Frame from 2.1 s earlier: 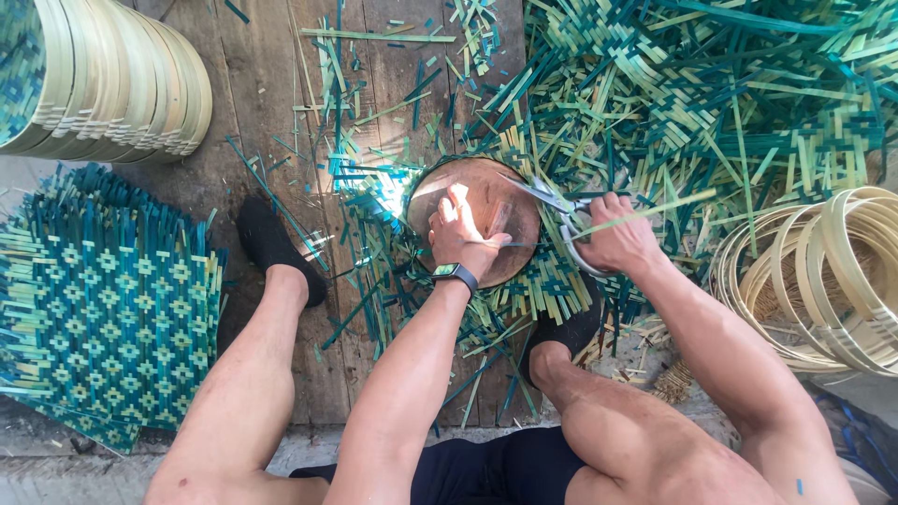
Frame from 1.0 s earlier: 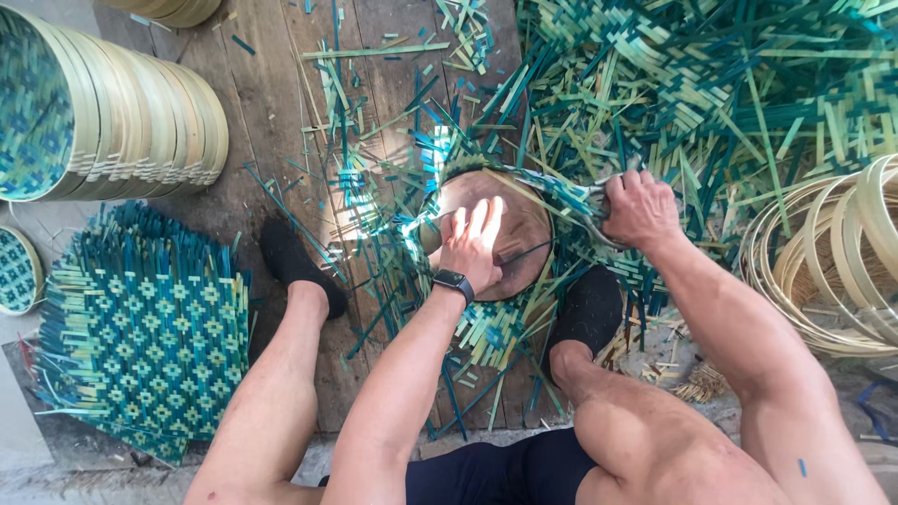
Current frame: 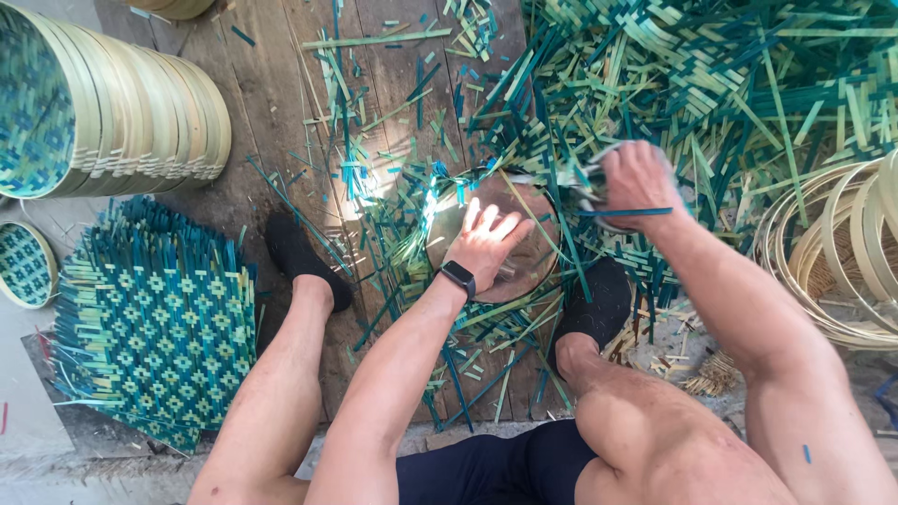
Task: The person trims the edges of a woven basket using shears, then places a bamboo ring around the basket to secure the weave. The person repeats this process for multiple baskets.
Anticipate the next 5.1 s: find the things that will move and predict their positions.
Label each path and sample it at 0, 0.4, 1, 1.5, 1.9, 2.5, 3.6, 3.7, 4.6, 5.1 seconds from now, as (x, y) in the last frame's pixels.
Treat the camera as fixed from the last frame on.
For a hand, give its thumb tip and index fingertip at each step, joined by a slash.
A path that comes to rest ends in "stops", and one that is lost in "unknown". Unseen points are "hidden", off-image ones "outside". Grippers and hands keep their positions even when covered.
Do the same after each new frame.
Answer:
metal shears: (578, 182) (583, 183) (572, 181) (567, 176) (555, 176) (555, 167) (540, 176) (543, 176) (562, 181) (556, 180)
round woven basket: (491, 237) (484, 229) (477, 228) (476, 227) (475, 230) (473, 230) (478, 233) stops
round wooden mold: (491, 237) (484, 229) (477, 228) (476, 227) (475, 230) (473, 230) (478, 233) stops
left hand: (494, 259)/(528, 221) (504, 284)/(518, 228) (513, 241)/(470, 192) (504, 257)/(493, 198) (495, 261)/(494, 201) (486, 269)/(468, 195) (478, 274)/(481, 200) (474, 271)/(485, 200) (471, 255)/(501, 215) (495, 265)/(476, 210)
right hand: (596, 190)/(610, 164) (610, 194)/(626, 171) (587, 189)/(616, 180) (596, 183)/(606, 173) (581, 180)/(589, 159) (587, 197)/(615, 165) (592, 178)/(586, 161) (600, 183)/(594, 165) (604, 182)/(601, 170) (605, 184)/(610, 170)

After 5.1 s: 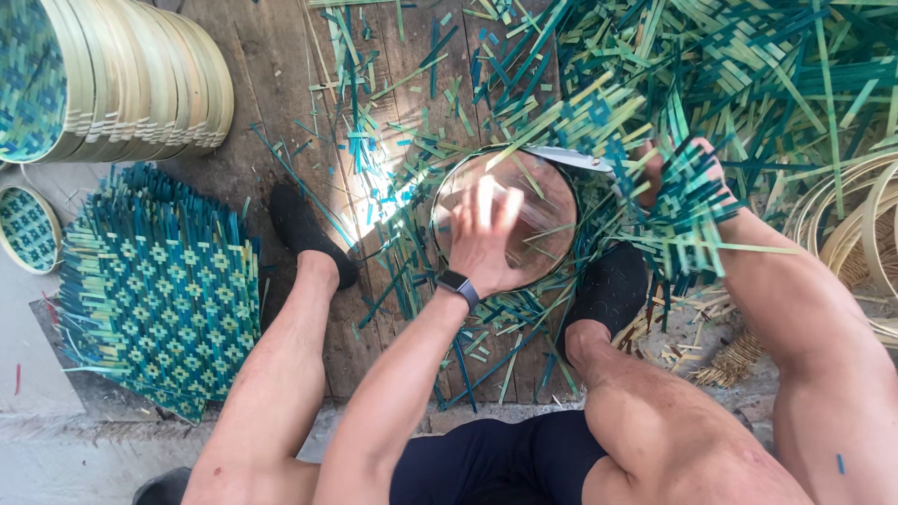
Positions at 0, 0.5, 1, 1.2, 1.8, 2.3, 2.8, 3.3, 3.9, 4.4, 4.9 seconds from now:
metal shears: (589, 163) (585, 168) (583, 163) (592, 165) (813, 28) (706, 161) (706, 180) stops
round woven basket: (505, 219) (501, 220) (503, 218) (503, 219) (506, 218) (525, 228) (521, 232) (506, 224) (512, 223) (519, 195) (518, 196)
round wooden mold: (505, 219) (501, 220) (503, 218) (503, 219) (506, 217) (524, 228) (521, 233) (505, 224) (514, 223) (519, 194) (519, 193)
left hand: (518, 251)/(502, 192) (539, 221)/(480, 189) (542, 239)/(501, 186) (541, 244)/(505, 187) (544, 242)/(507, 184) (546, 171)/(535, 154) (547, 171)/(543, 159) (440, 210)/(431, 211) (447, 248)/(448, 254) (494, 259)/(496, 263) (474, 246)/(475, 249)
right hand: (643, 170)/(650, 154) (632, 156)/(633, 144) (640, 157)/(636, 145) (641, 161)/(637, 141) (747, 49)/(778, 22) (658, 224)/(702, 181) (579, 230)/(591, 230) (891, 27)/(847, 16) (573, 242)/(586, 229) (585, 215)/(593, 210) (638, 183)/(680, 166)

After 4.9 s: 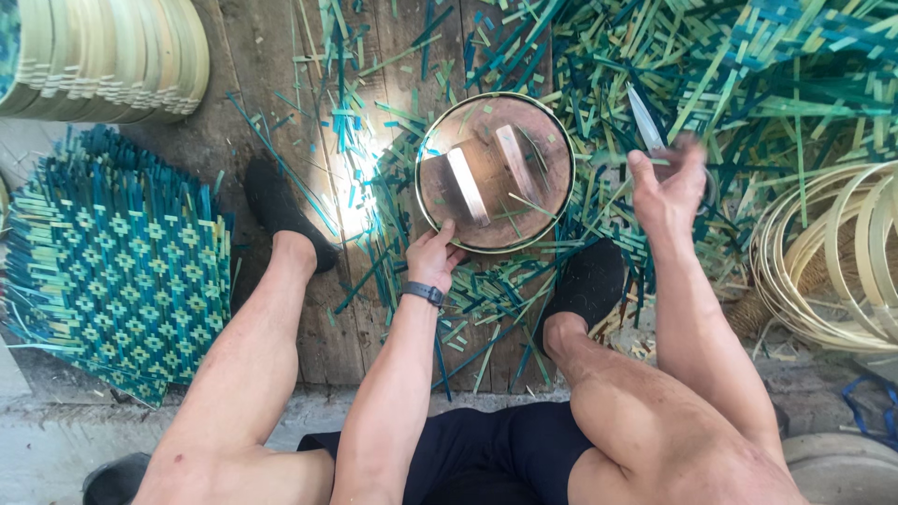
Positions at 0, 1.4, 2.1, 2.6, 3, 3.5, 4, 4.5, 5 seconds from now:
round woven basket: (495, 173) (406, 113) outside hidden hidden hidden hidden hidden hidden
round wooden mold: (495, 173) (493, 201) (498, 194) (509, 197) (524, 190) (537, 192) hidden hidden hidden
teal woven mat: (121, 274) (121, 274) (121, 274) (121, 274) (149, 304) outside (510, 195) (524, 168) (528, 173)
left hand: (449, 222)/(449, 225) (324, 144)/(340, 141) outside (245, 265)/(197, 229) (256, 327)/(223, 311) outside (490, 305)/(499, 275) (420, 200)/(415, 198) (415, 189)/(413, 181)
right hand: (613, 161)/(652, 147) (572, 210)/(552, 217) (575, 229)/(573, 225) (573, 224)/(568, 224) (596, 214)/(590, 212) (614, 241)/(608, 242) (634, 183)/(616, 182) (632, 172)/(630, 161) outside

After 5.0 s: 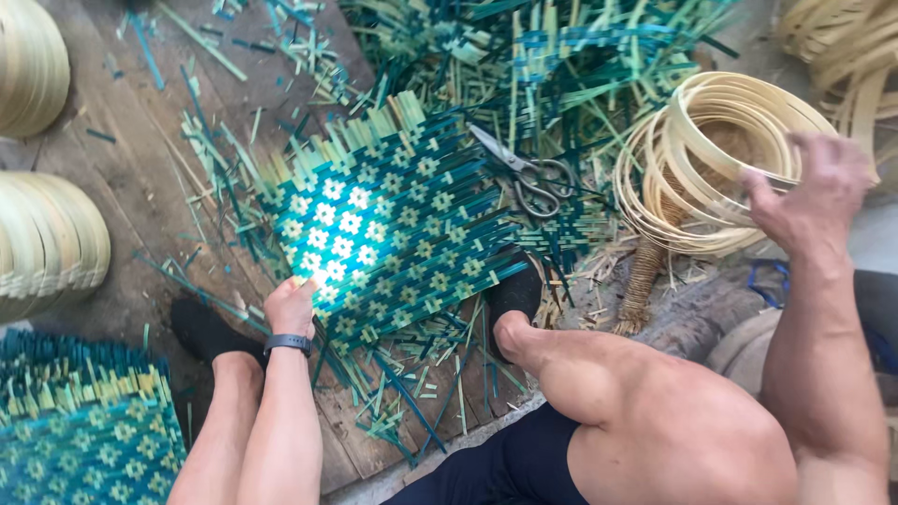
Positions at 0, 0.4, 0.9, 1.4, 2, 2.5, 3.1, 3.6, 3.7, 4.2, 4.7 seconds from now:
bamboo ring: (751, 140) (782, 144) (675, 100) (501, 390) (334, 226) (402, 291) (371, 230) (390, 239) (389, 234) (384, 235) (408, 235)
left hand: (315, 278)/(312, 273) (285, 278)/(248, 281) (409, 263)/(386, 232) (332, 242)/(411, 288) (215, 293)/(264, 301) (269, 250)/(279, 287) (256, 253)/(289, 262) (325, 273)/(324, 263) (324, 272)/(325, 264) (315, 270)/(316, 262) (340, 256)/(335, 257)
right hand: (758, 176)/(776, 156) (793, 191)/(798, 187) (690, 191)/(692, 161) (401, 320)/(388, 321) (430, 142)/(421, 155) (428, 172)/(464, 205) (445, 161)/(440, 178) (445, 206)/(444, 191) (445, 205)/(446, 191) (442, 207)/(445, 197) (467, 204)/(469, 196)

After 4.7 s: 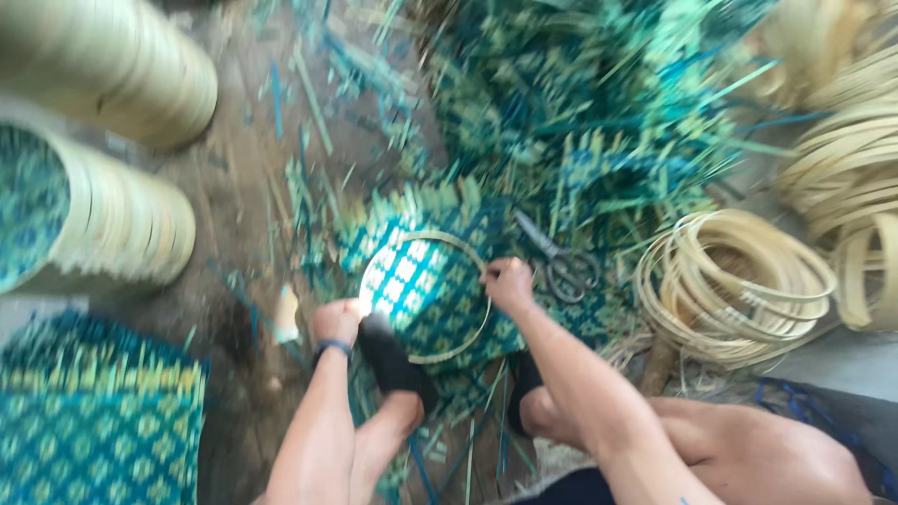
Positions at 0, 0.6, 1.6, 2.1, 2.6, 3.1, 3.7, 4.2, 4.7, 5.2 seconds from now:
teal woven mat: (428, 288) (428, 288) (427, 281) (417, 302) (430, 308) (428, 315) (423, 307) (426, 317) (427, 309) (430, 310)
bamboo ring: (425, 297) (418, 303) (427, 307) (423, 314) (431, 315) (429, 320) (426, 310) (426, 313) (432, 303) (435, 304)
left hand: (359, 306)/(353, 307) (354, 309)/(354, 313) (400, 251)/(402, 250) (395, 263)/(393, 254) (404, 260)/(409, 258) (401, 266)/(409, 266) (406, 251)/(398, 258) (401, 252)/(386, 239) (366, 291)/(363, 301) (367, 302)/(366, 312)
right hand: (483, 278)/(486, 271) (480, 283)/(481, 277) (414, 378)/(406, 325) (412, 310)/(411, 283) (439, 251)/(450, 239) (450, 254)/(460, 269) (430, 247)/(439, 253) (408, 242)/(412, 240) (363, 263)/(389, 256) (366, 282)/(383, 274)

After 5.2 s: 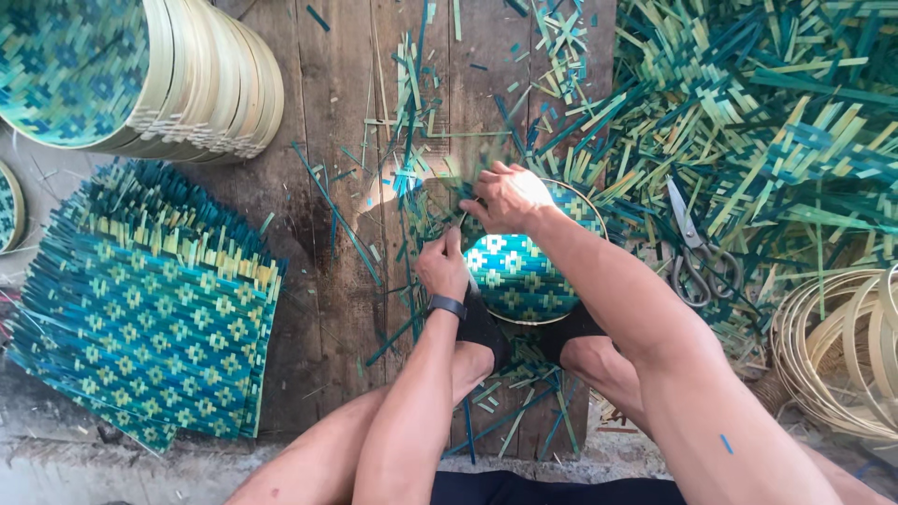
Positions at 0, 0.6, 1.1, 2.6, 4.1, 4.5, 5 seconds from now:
metal shears: (695, 244) (695, 244) (695, 244) (695, 244) (672, 359) (637, 328) (642, 295)
teal woven mat: (525, 257) (530, 266) (530, 266) (582, 183) (552, 197) (545, 196) (544, 197)
left hand: (457, 224)/(452, 230) (446, 234)/(443, 243) (423, 267)/(420, 262) (419, 245)/(408, 237) (581, 274)/(530, 235) (578, 273)/(534, 235) (579, 277)/(540, 235)
right hand: (466, 207)/(485, 200) (532, 224)/(543, 194) (768, 362)/(780, 340) (530, 293)/(585, 220) (663, 376)/(686, 365) (644, 338)/(655, 338) (649, 312)/(670, 309)

